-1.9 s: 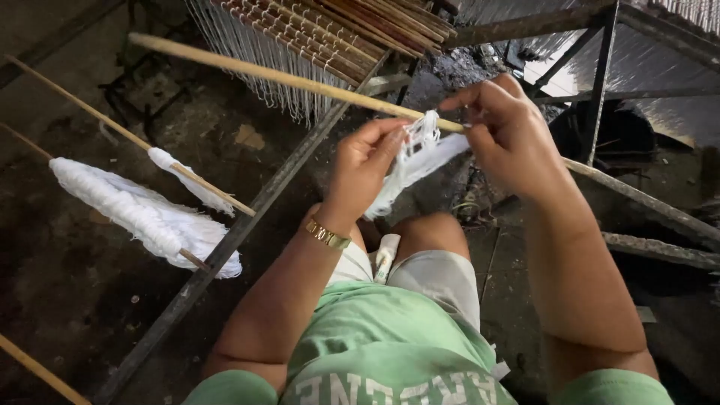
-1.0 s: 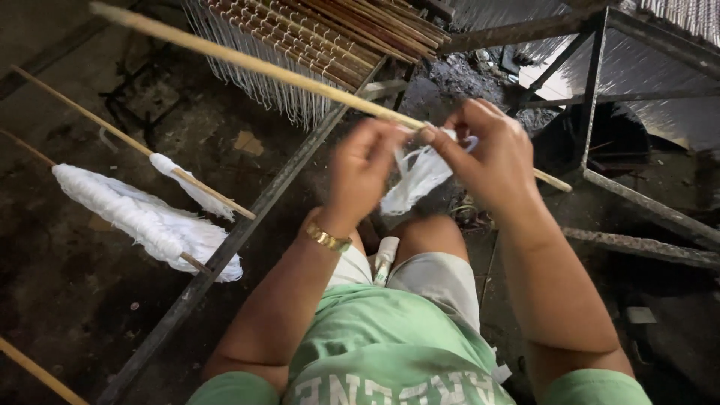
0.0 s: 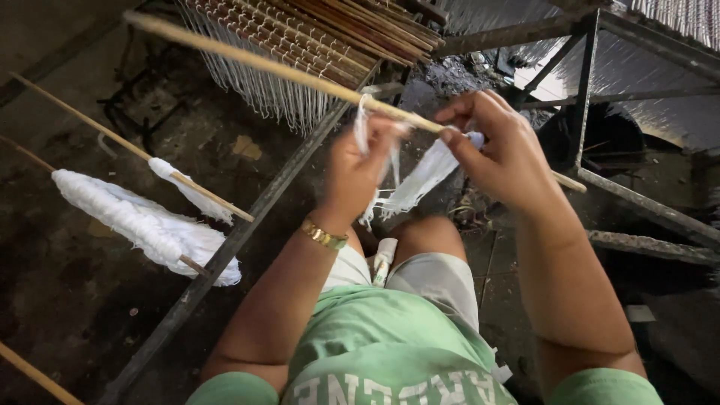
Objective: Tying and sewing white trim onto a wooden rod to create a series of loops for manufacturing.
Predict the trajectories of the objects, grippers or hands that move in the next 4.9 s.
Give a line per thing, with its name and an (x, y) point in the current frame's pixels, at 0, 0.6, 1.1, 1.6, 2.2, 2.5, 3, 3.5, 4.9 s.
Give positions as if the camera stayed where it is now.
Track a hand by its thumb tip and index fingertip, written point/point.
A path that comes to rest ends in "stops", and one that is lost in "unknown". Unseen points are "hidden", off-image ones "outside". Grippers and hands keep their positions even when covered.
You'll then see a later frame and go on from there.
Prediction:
light wooden rod: (356, 98) (355, 103) (374, 100) (359, 96) (341, 80) (368, 97) (428, 103) hidden (311, 37)
bundle of white string loops: (430, 171) (435, 171) (446, 164) (444, 172) (428, 182) (429, 174) (478, 176) hidden (442, 147)
left hand: (406, 138)/(407, 132) (374, 130)/(382, 125) (370, 121)/(383, 120) (381, 124)/(369, 116) (382, 121)/(395, 139) (297, 96)/(312, 98) (276, 86)/(287, 75) (286, 126)/(307, 137) (408, 80)/(416, 70)
right hand: (439, 138)/(442, 117) (431, 130)/(443, 126) (452, 126)/(450, 114) (454, 130)/(442, 112) (442, 136)/(425, 110) (448, 134)/(452, 123) (499, 131)/(503, 119) unknown

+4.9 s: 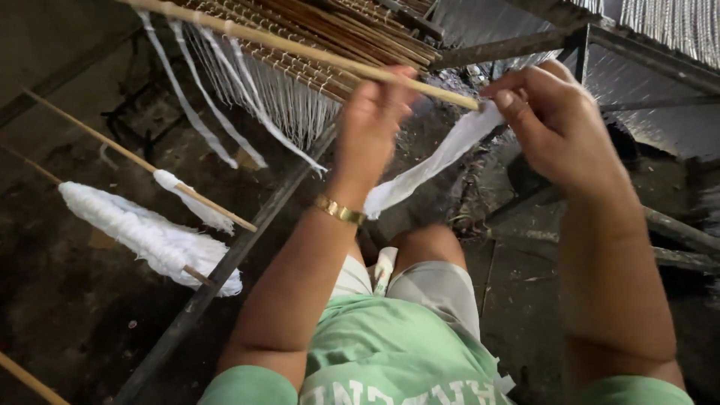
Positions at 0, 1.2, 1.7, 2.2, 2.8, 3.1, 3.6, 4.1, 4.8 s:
light wooden rod: (315, 54) (314, 67) (309, 69) (308, 71) (289, 61) (331, 66) (369, 43) outside (260, 81)
bundle of white string loops: (441, 158) (439, 171) (447, 169) (441, 174) (437, 170) (435, 170) (496, 146) (543, 128) (445, 184)
left hand: (408, 94)/(415, 84) (426, 137)/(436, 128) (434, 141)/(429, 129) (437, 142)/(443, 141) (382, 115)/(395, 120) (298, 85)/(310, 82) (278, 84)/(302, 107) (349, 78)/(344, 48) (438, 133)/(451, 132)
right hand: (498, 99)/(483, 96) (469, 125)/(462, 114) (468, 110)/(467, 122) (453, 126)/(466, 117) (461, 127)/(448, 100) (463, 124)/(464, 114) (533, 80)/(534, 83) (586, 59)/(602, 62) (491, 140)/(474, 129)

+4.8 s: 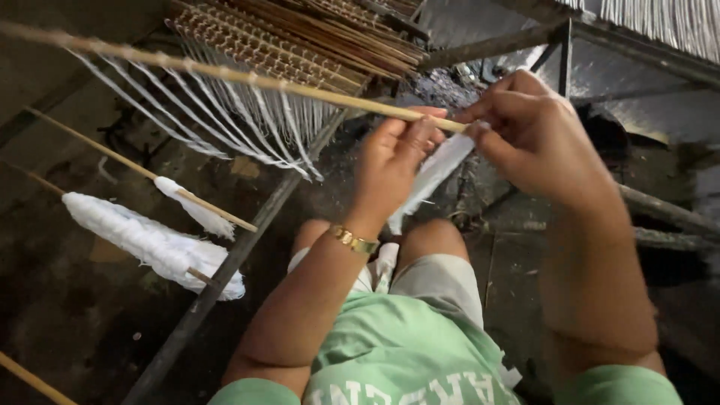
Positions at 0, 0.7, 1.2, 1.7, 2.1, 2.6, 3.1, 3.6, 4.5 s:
light wooden rod: (253, 80) (249, 117) (280, 111) (268, 107) (264, 106) (264, 109) (262, 107) (243, 100) (363, 33)
bundle of white string loops: (436, 171) (450, 221) (463, 230) (446, 228) (446, 214) (437, 214) (442, 215) (438, 216) (491, 171)
left hand: (427, 122)/(439, 121) (437, 174)/(448, 174) (380, 168)/(398, 168) (450, 189)/(458, 184) (445, 191)/(446, 183) (427, 171)/(431, 172) (415, 174)/(412, 162) (374, 152)/(389, 168) (319, 178)/(337, 205)
right hand: (478, 126)/(462, 117) (468, 160)/(467, 151) (478, 180)/(486, 173) (469, 176)/(483, 170) (473, 162)/(462, 162) (450, 175)/(464, 165) (465, 175)/(458, 159) (463, 175)/(445, 153) (551, 99)/(562, 100)

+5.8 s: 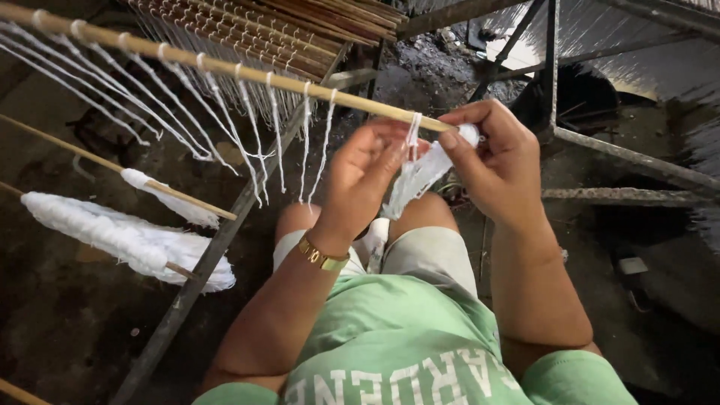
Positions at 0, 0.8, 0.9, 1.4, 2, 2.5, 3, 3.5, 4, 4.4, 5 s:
light wooden rod: (231, 70) (143, 64) (149, 67) (167, 50) (164, 43) (151, 57) outside (172, 24) (182, 54) (192, 38) (208, 44)
bundle of white string loops: (425, 171) (425, 258) stops
left hand: (407, 144)/(411, 119) (312, 99)/(330, 82) (330, 105)/(347, 93) (392, 140)/(398, 125) (397, 139)/(401, 131) (353, 121)/(357, 134) (329, 195)/(319, 185) (343, 230)/(351, 238) (341, 232)/(348, 238) stops
right hand: (447, 130)/(442, 120) (493, 251)/(490, 250) (504, 196)/(511, 208) (421, 107)/(419, 100) (430, 89)/(424, 103) (427, 104)/(399, 88) outside outside (290, 98)/(284, 82) (292, 85)/(285, 76) (306, 91)/(304, 93)

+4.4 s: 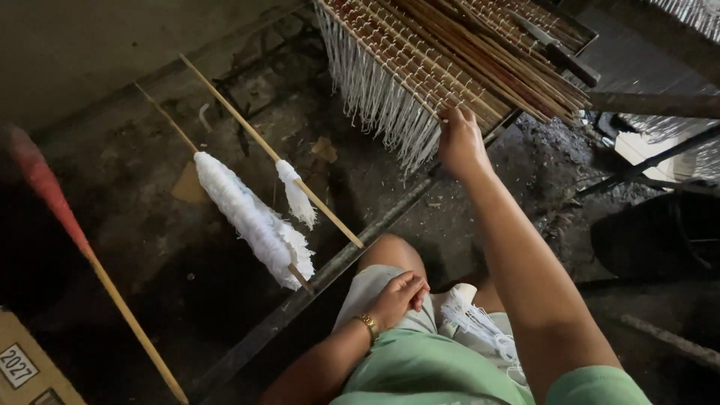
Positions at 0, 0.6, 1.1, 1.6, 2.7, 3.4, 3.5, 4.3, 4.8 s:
light wooden rod: (380, 61) (389, 70) (418, 73) stops
bundle of white string loops: (481, 327) (481, 327) (481, 327) (481, 327) (439, 270) (458, 242) (464, 235) (498, 240) (501, 244)
dark brown wooden rod: hidden hidden hidden hidden hidden (595, 102) (586, 171) (669, 354) (667, 305)
left hand: (423, 278)/(427, 286) (420, 280)/(424, 287) (428, 294)/(431, 298) (425, 286)/(429, 289) (457, 261)/(456, 263) (488, 226)/(487, 231) (495, 216)/(496, 223) (528, 219)/(529, 207) (525, 232)/(522, 218)
right hand: (443, 126)/(439, 116) (451, 136)/(448, 136) (493, 165)/(500, 156) (599, 390)/(593, 382) (543, 82)/(555, 71) (596, 119)/(589, 121) (601, 169)/(597, 167) (577, 259)/(582, 276) (568, 256)/(581, 262)

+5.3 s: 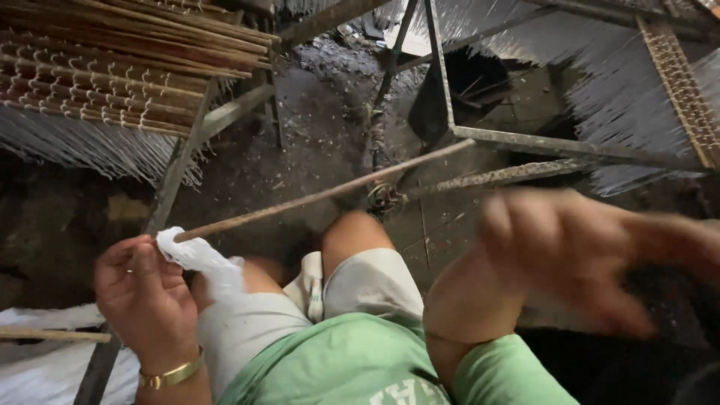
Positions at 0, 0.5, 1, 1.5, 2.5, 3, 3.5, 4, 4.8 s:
bundle of white string loops: (205, 259) (154, 271) (205, 254) (341, 220) (308, 222) (313, 227) (307, 221) (330, 219) (347, 203)
dark brown wooden rod: (315, 198) (240, 294) (171, 240) (319, 212) (205, 185) (194, 194) (184, 200) (192, 181) (214, 181)
left hand: (144, 245)/(139, 245) (65, 259)/(83, 252) (239, 239)/(247, 225) (216, 224)/(227, 203) (242, 211)/(248, 198) (229, 206)/(244, 204) (278, 212)/(273, 204) (226, 206)/(235, 199) (252, 203)/(236, 193)
right hand: (615, 284)/(654, 251) (376, 280)/(355, 232) (328, 249)/(319, 243) (309, 232)/(308, 206) (320, 196)/(311, 184) (312, 208)/(312, 188) (311, 200)/(294, 182) (298, 197)/(303, 181) (316, 191)/(322, 173)

